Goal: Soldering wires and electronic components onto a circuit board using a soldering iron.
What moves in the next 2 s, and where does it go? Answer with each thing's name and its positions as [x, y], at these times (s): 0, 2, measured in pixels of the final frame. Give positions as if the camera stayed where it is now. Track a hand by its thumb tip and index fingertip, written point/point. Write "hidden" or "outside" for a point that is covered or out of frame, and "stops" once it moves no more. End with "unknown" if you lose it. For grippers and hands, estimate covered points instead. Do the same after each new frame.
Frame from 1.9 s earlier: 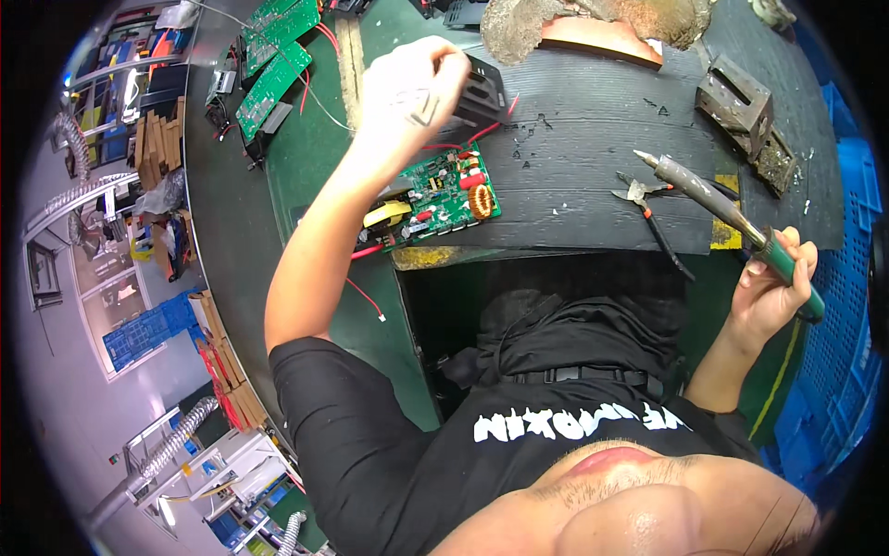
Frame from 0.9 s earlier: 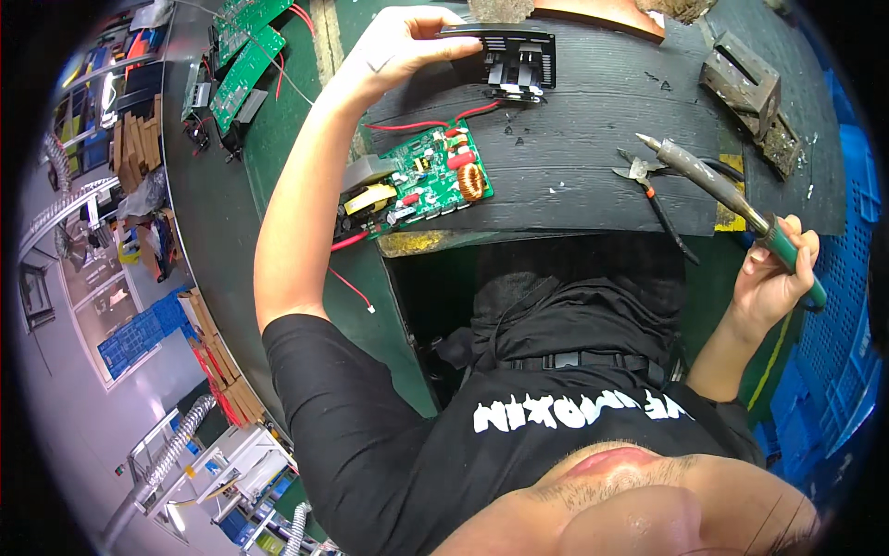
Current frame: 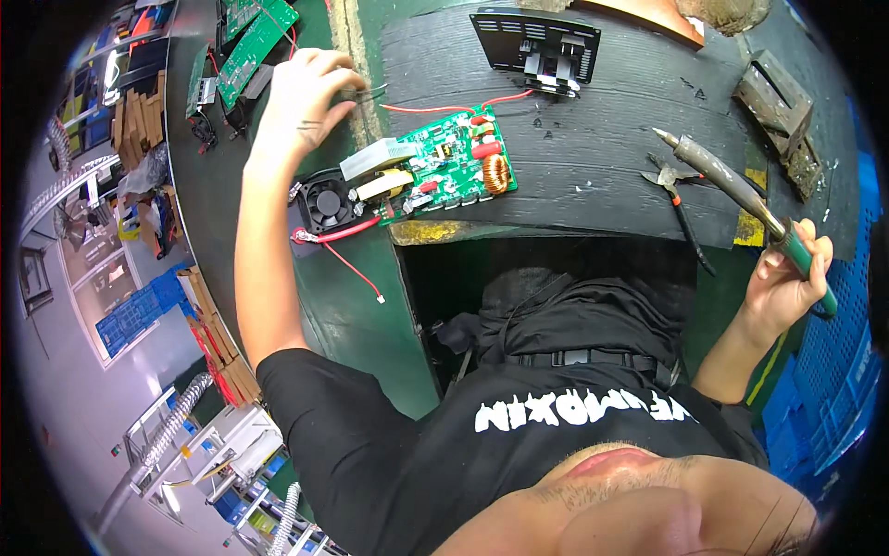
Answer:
soldering iron with green handle: [753, 206] [699, 156]
right hand: [820, 257]/[807, 254] [789, 189]/[769, 187]

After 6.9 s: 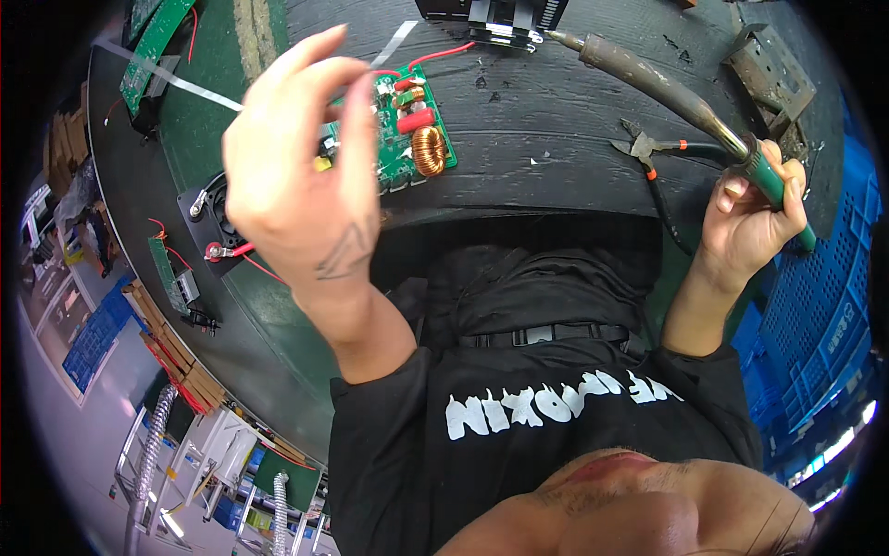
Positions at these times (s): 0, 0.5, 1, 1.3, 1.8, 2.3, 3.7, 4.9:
soldering iron with green handle: [702, 118] [709, 123] [716, 133] [716, 137] [716, 128] [714, 127] [687, 114] [679, 119]
green circuit board with fan and red wires: [333, 146] [333, 146] [333, 146] [309, 182] [298, 197] [331, 181] [323, 164] [323, 164]
solder wire: [222, 101] [212, 61] stops
left hand: [364, 75]/[357, 64] [357, 87]/[330, 91] [414, 68]/[412, 54] [419, 50]/[427, 44] [413, 65]/[454, 65] [457, 108]/[460, 75] [515, 32]/[495, 34] [531, 46]/[507, 50]
right hand: [796, 184]/[780, 182] [799, 197]/[783, 193] [801, 210]/[788, 203] [801, 210]/[786, 204] [803, 203]/[788, 196] [802, 200]/[787, 193] [783, 170]/[770, 175] [780, 171]/[760, 166]

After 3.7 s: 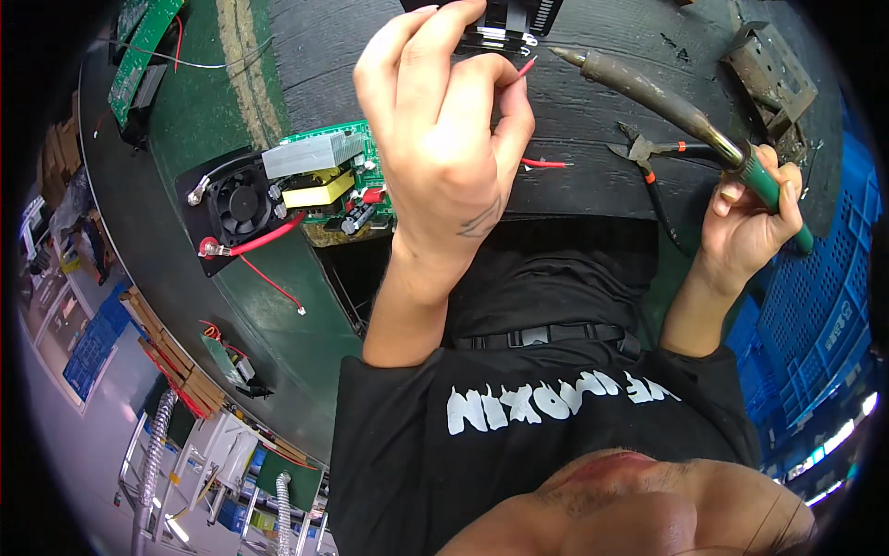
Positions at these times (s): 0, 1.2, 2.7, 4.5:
left hand: [539, 42]/[523, 46] [551, 55]/[530, 61] [548, 47]/[530, 54] [558, 54]/[537, 56]

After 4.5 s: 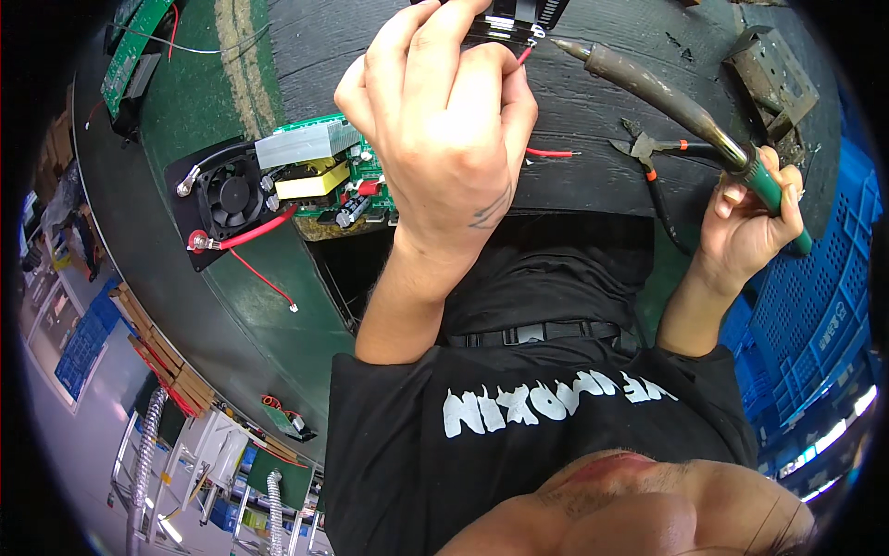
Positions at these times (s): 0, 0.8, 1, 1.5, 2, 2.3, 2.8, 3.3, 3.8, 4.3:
soldering iron with green handle: [697, 121] [709, 134] [711, 134] [717, 135] [706, 125] [698, 123] [688, 117] [691, 119] [692, 121] [705, 127]
left hand: [547, 38]/[525, 39] [543, 39]/[524, 45] [517, 71]/[517, 54] [556, 94]/[558, 93] [551, 85]/[538, 84] [549, 75]/[536, 74] [544, 64]/[536, 63] [544, 61]/[537, 58] [546, 58]/[534, 53] unknown

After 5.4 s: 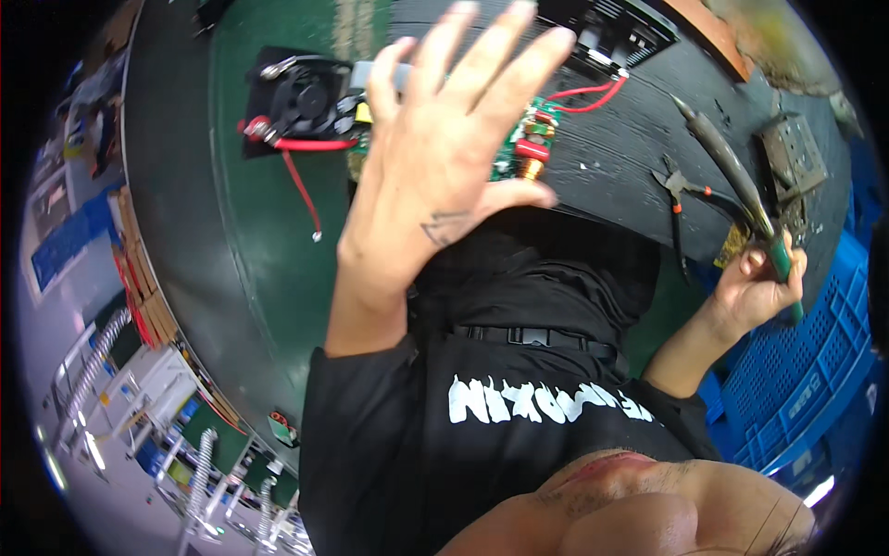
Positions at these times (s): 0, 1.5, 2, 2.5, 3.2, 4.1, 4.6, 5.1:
soldering iron with green handle: [743, 188] hidden hidden [666, 28] [710, 135] [734, 165] [731, 178] [741, 188]
green circuit board with fan and red wires: [283, 428] [297, 442] [300, 442] [283, 427] [180, 162] [256, 49] stops
left hand: [526, 149]/[548, 57] [285, 437]/[298, 439] [289, 427]/[288, 424] [264, 428]/[272, 425] [233, 116]/[215, 114] unknown
right hand: [799, 269]/[787, 263] [812, 93]/[801, 51] unknown

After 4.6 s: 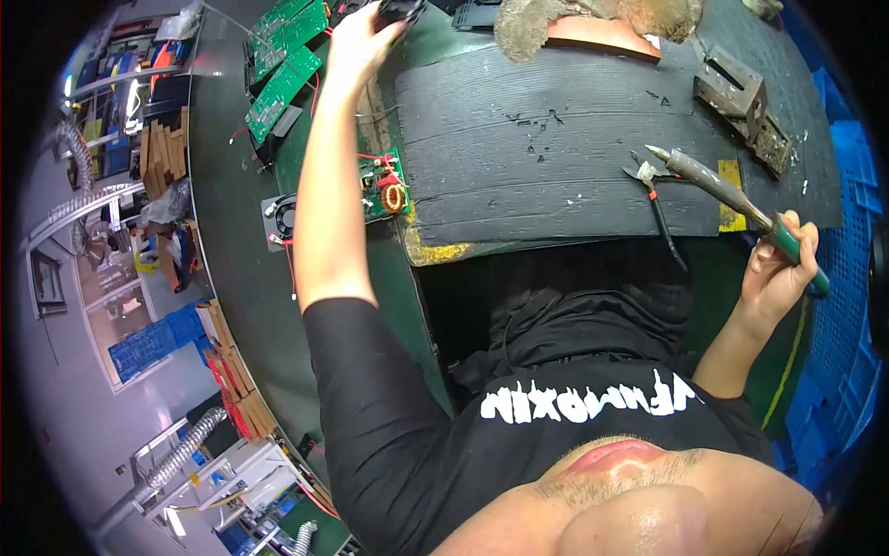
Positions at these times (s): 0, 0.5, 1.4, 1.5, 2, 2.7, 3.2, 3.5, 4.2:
soldering iron with green handle: [740, 204] [752, 208] [749, 215] [747, 209] [744, 214] [720, 184] [716, 167] [696, 163] [652, 150]
solder wire: [289, 64] [289, 64] [289, 64] [289, 64] [289, 64] [334, 91] [346, 72] [346, 96] [394, 96]
black plastic socket panel: [400, 13] [491, 83] [466, 99] [475, 95] [503, 86] [503, 86] [503, 86] [503, 86] [514, 96]
left hand: [407, 23]/[390, 11] [490, 80]/[496, 58] [416, 24]/[433, 24] [420, 20]/[453, 29] [449, 14]/[459, 22] [380, 125]/[390, 111] [393, 98]/[406, 78] [414, 116]/[425, 91] [478, 146]/[475, 142]
right hand: [809, 240]/[796, 243] [817, 249]/[804, 248] [812, 252]/[799, 256] [811, 247]/[798, 250] [809, 250]/[797, 250] [798, 206]/[784, 207] [791, 185]/[777, 191] [777, 172]/[762, 176] [738, 150]/[720, 154]

